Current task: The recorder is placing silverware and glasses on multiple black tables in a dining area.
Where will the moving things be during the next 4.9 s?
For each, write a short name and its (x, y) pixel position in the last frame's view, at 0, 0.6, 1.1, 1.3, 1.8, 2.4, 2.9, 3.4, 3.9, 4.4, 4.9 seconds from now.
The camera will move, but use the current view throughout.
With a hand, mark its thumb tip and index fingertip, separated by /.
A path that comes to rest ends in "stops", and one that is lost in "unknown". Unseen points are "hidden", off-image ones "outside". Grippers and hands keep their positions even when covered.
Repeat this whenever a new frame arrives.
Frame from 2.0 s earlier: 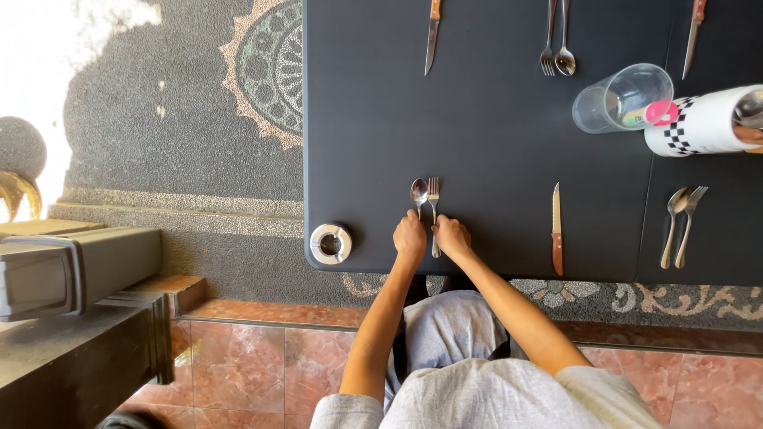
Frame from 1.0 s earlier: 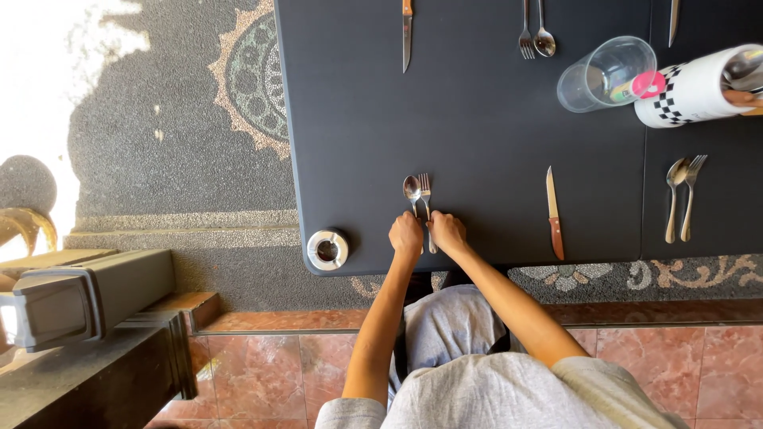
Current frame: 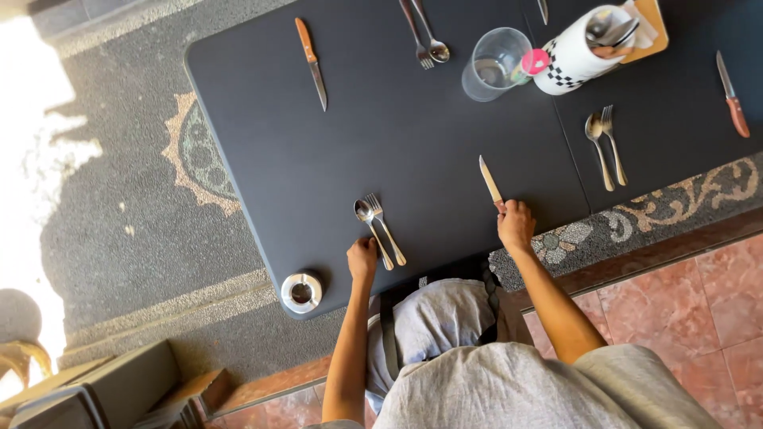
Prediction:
left hand: (372, 236)/(370, 241) (371, 237)/(370, 244) (373, 239)/(371, 246) (370, 241)/(367, 244) (442, 228)/(436, 225) (488, 212)/(480, 208) (500, 209)/(491, 206) (503, 207)/(493, 205) (503, 210)/(495, 207) (519, 217)/(507, 207) (529, 222)/(512, 205)
right hand: (498, 214)/(507, 206) (483, 214)/(490, 206) (488, 211)/(497, 206) (525, 206)/(528, 199) (577, 160)/(604, 134) (569, 170)/(596, 143) (586, 167)/(612, 144) (576, 174)/(604, 153) (593, 169)/(619, 147) (697, 123)/(732, 106) (689, 124)/(724, 110)

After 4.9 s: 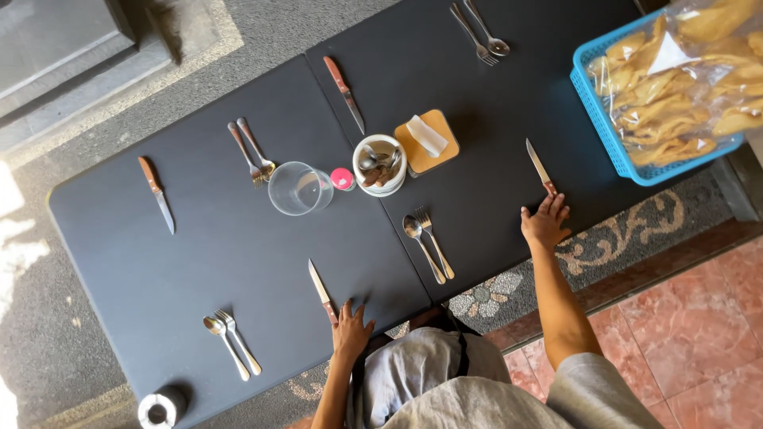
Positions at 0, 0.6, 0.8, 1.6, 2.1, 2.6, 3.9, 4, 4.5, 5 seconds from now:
clear plastic cup: (299, 188) (299, 188) (299, 188) (336, 321) (318, 305) (386, 170) (389, 155) stops
left hand: (373, 322)/(361, 304) (374, 320)/(363, 301) (373, 317)/(362, 302) (331, 346)/(286, 285) (313, 351)/(250, 305) (294, 334)/(266, 302) (316, 329)/(300, 302) (314, 328)/(298, 303) (318, 322)/(301, 298) (326, 327)/(308, 305)
right hand: (522, 207)/(553, 192) (514, 191)/(531, 177) (384, 219)/(375, 210) (352, 308)/(349, 305) (353, 310)/(332, 283) (368, 210)/(356, 162) (373, 189)/(363, 136) (372, 189)/(362, 137) (375, 187)/(359, 141) (359, 170)/(353, 132)

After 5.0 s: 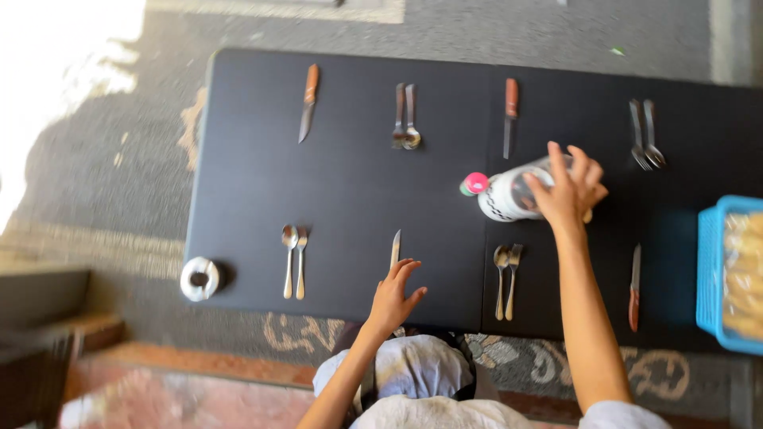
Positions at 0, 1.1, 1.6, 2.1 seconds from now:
left hand: (424, 290)/(417, 263) outside (59, 359)/(30, 344) outside
right hand: (527, 180)/(550, 148) (198, 367)/(189, 366) (136, 280)/(129, 262) (66, 189)/(64, 168)

